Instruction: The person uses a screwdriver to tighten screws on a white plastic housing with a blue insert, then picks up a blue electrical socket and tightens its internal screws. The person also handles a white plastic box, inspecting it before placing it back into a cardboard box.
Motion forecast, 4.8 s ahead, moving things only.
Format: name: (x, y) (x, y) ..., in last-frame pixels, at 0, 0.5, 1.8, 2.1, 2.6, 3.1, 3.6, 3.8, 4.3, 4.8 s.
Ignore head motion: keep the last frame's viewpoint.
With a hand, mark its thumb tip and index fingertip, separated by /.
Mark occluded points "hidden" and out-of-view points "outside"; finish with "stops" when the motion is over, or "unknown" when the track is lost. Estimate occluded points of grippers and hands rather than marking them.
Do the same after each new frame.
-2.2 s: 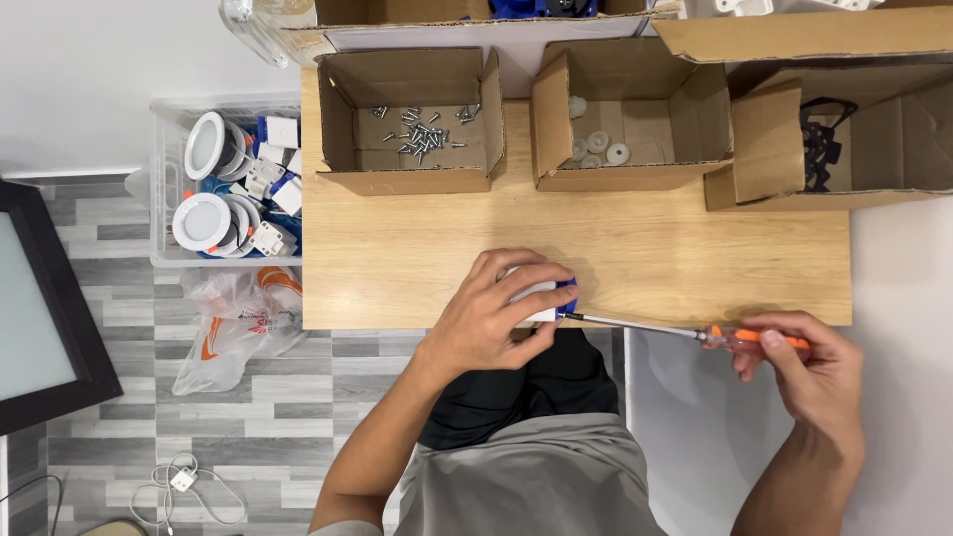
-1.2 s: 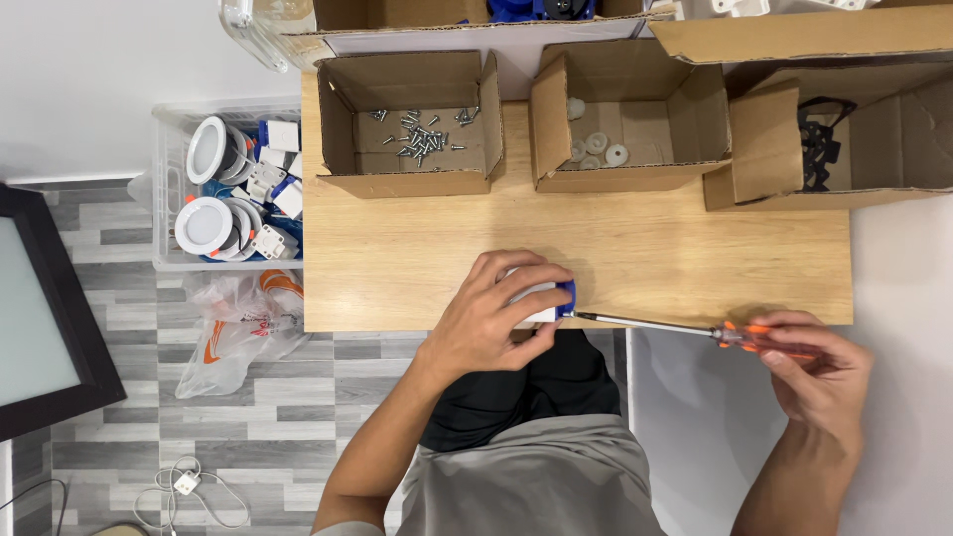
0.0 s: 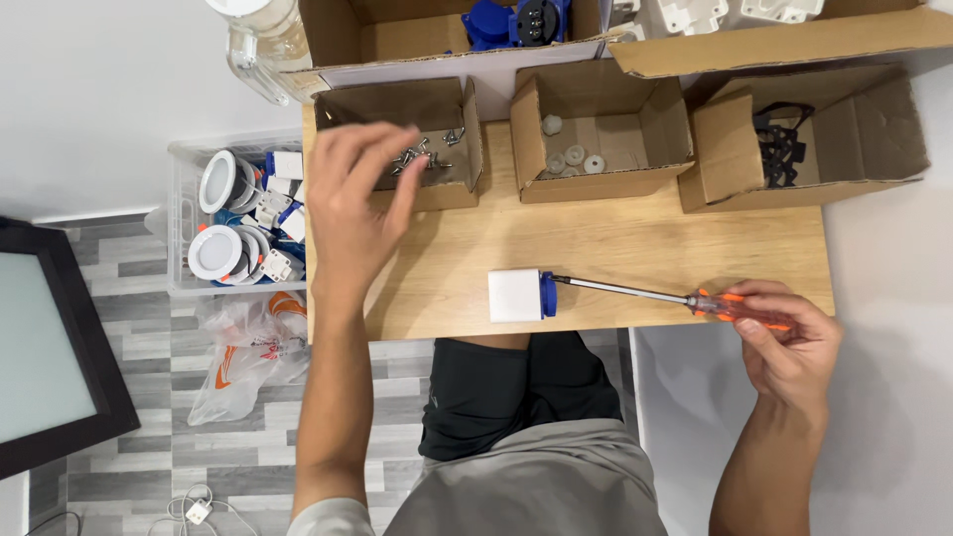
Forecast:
white plastic housing: (514, 295) (518, 300) (516, 261) stops
blue socket insert with black core: (548, 295) (551, 297) (547, 263) stops
left hand: (421, 153)/(416, 135) (546, 331)/(533, 273) (544, 292)/(550, 264) stops
right hand: (741, 323)/(752, 306) (743, 314)/(757, 298) (743, 325)/(756, 311) (748, 319)/(749, 302) (744, 301)/(730, 326) (733, 319)/(733, 299) (719, 333)/(735, 294) (741, 297)/(710, 310) (726, 328)/(732, 314) (741, 304)/(721, 299)

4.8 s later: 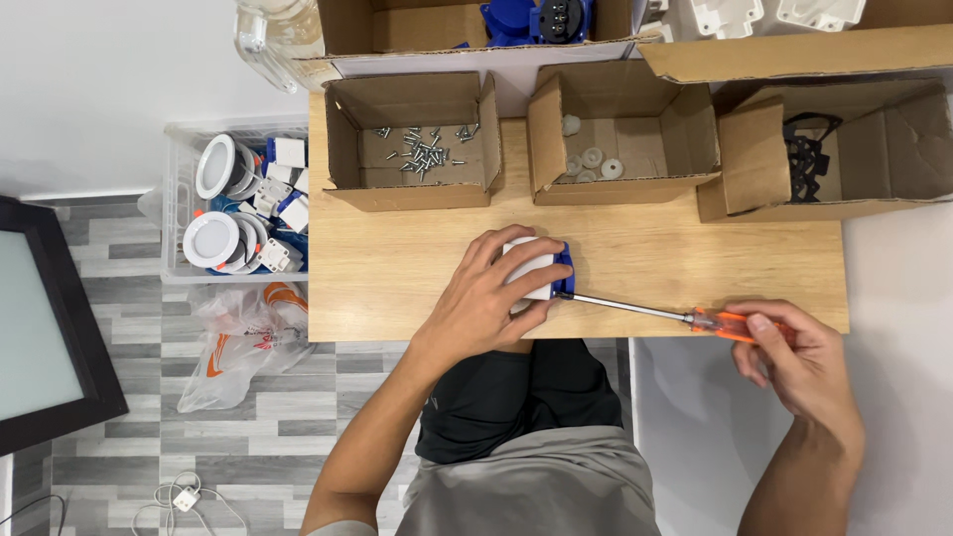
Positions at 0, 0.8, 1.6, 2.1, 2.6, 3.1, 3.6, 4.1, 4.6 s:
right hand: (755, 318)/(734, 313) (740, 324)/(719, 318) (754, 319)/(739, 304) (746, 324)/(736, 290) (746, 338)/(761, 319) (754, 320)/(754, 303) (763, 323)/(745, 301) (743, 345)/(763, 326) (757, 319)/(720, 333)

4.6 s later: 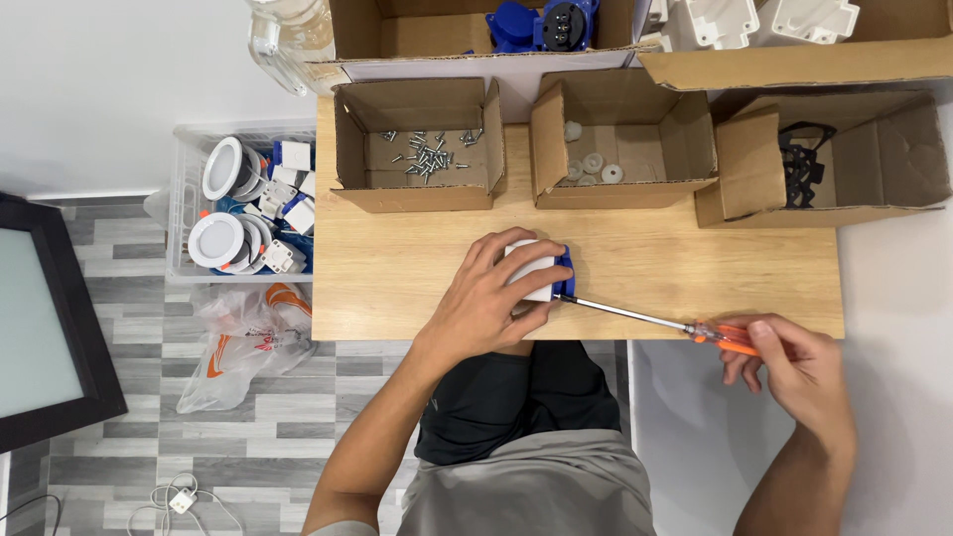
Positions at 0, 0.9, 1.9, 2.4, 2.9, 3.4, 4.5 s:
orange-handled screwdriver: (686, 328) (695, 332) (677, 257) (671, 248) (663, 264) (654, 268) (642, 255)
small metal screw: (557, 296) (560, 297) (530, 248) (458, 172) (440, 144) hidden hidden
left hand: (552, 297)/(569, 275) (556, 297)/(567, 274) (527, 255)/(527, 246) (451, 185)/(464, 201) (447, 169)/(445, 174) (536, 252)/(539, 254) (529, 247)/(532, 244)
right hand: (755, 322)/(719, 336) (746, 358)/(747, 335) (741, 268)/(745, 253) (720, 258)/(731, 242) (701, 279)/(718, 257) (685, 290)/(693, 276) (573, 326)/(584, 261)

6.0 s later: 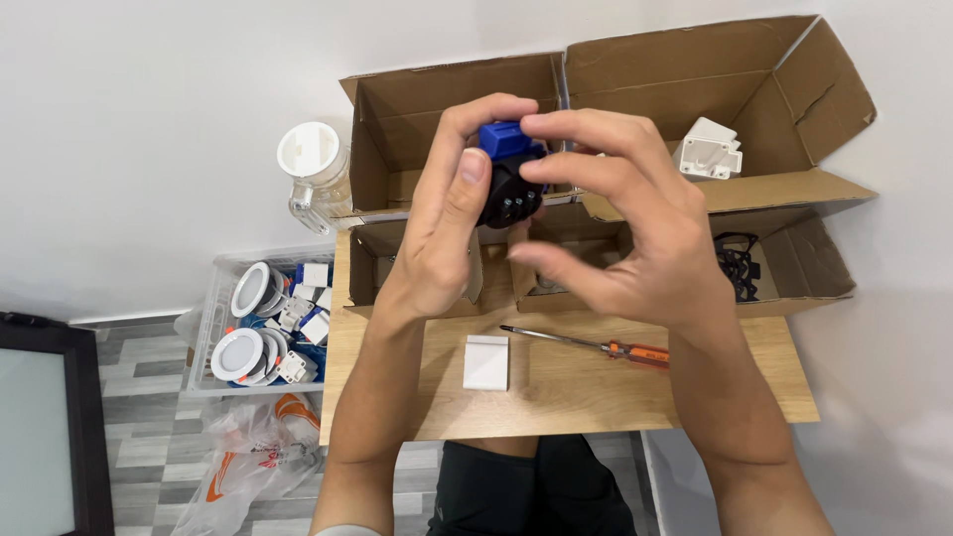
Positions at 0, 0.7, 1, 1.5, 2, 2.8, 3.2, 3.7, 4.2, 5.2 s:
orange-handled screwdriver: (602, 347) (602, 347) (602, 347) (602, 347) (602, 347) (602, 347) (596, 344) (626, 342) (841, 186) (675, 200)
blue socket insert with black core: (509, 174) (521, 167) (511, 163) (496, 160) (333, 137) (424, 152) (364, 153) (338, 168) (370, 174) (412, 150)
black rubber gasket: hidden (538, 161) (531, 156) (527, 162) (665, 170) hidden hidden hidden hidden hidden
left hand: (477, 160)/(527, 110) (508, 152)/(551, 119) (493, 149)/(535, 114) (476, 146)/(514, 114) (281, 118)/(322, 72) (407, 176)/(417, 66) (416, 189)/(335, 128) (406, 204)/(342, 138) (349, 170)/(386, 126) (445, 182)/(419, 93)
right hand: (509, 243)/(532, 169) (568, 156)/(543, 168) (559, 160)/(535, 170) (554, 171)/(530, 185) (662, 170)/(654, 162) (663, 274)/(669, 217) (606, 367)/(610, 340) (643, 361)/(637, 348) (838, 219)/(783, 184) (737, 244)/(708, 197)

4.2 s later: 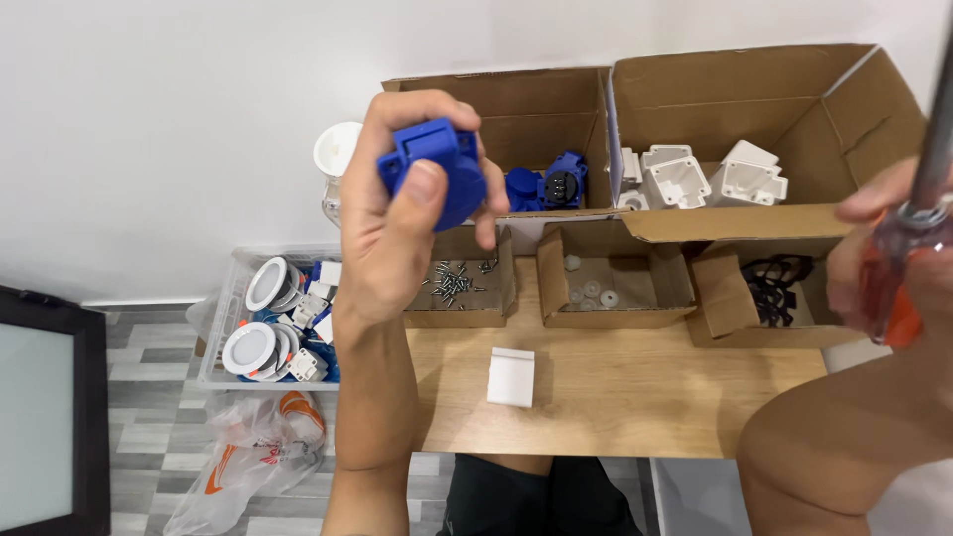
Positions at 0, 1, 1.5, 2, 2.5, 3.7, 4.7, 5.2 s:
orange-handled screwdriver: (919, 216) (768, 224) (760, 220) (760, 213) (688, 229) (712, 237) (668, 263) (707, 247)
blue socket insert with black core: (435, 174) (479, 151) (470, 160) (484, 163) (453, 168) (443, 173) (398, 178) (400, 176)
left hand: (435, 169)/(464, 126) (516, 187)/(501, 94) (531, 177)/(511, 107) (539, 183)/(521, 125) (501, 177)/(491, 143) (494, 179)/(479, 140) (478, 171)/(433, 152) (477, 161)/(432, 142)
right hand: (918, 250)/(847, 210) (804, 269)/(780, 219) (784, 253)/(765, 214) (777, 231)/(760, 204) (715, 252)/(673, 188) (717, 251)/(711, 192) (665, 266)/(672, 224) (773, 308)/(738, 227)

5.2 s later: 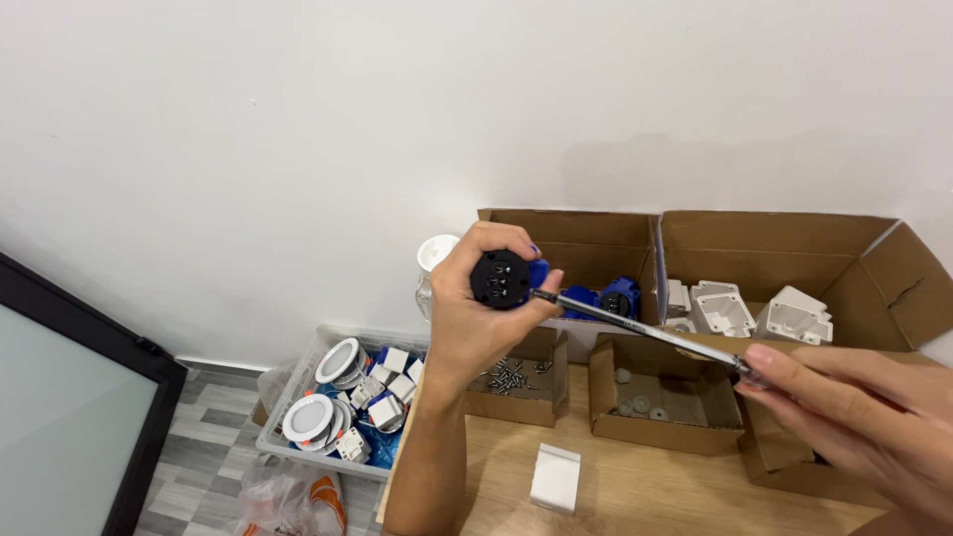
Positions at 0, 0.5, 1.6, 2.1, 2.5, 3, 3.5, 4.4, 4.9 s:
orange-handled screwdriver: (737, 363) (707, 363) (699, 376) (814, 332) (805, 322) (772, 358) (750, 363) (740, 362) (737, 359)
blue socket insert with black core: (506, 278) (518, 285) (512, 305) (496, 280) (535, 305) (579, 352) (610, 366) (614, 362) (618, 356)
left hand: (559, 276)/(532, 259) (575, 300)/(546, 272) (568, 302)/(540, 290) (558, 286)/(516, 260) (567, 366)/(540, 286) (616, 397)/(596, 331) (651, 412)/(635, 338) (657, 400)/(642, 337) (660, 391)/(648, 329)
right hand: (815, 436)/(773, 357) (754, 413)/(725, 347) (728, 408)/(707, 350) (821, 375)/(818, 303) (809, 362)/(819, 300) (776, 395)/(801, 328) (741, 383)/(783, 338) (728, 374)/(771, 331) (728, 371)/(763, 328)

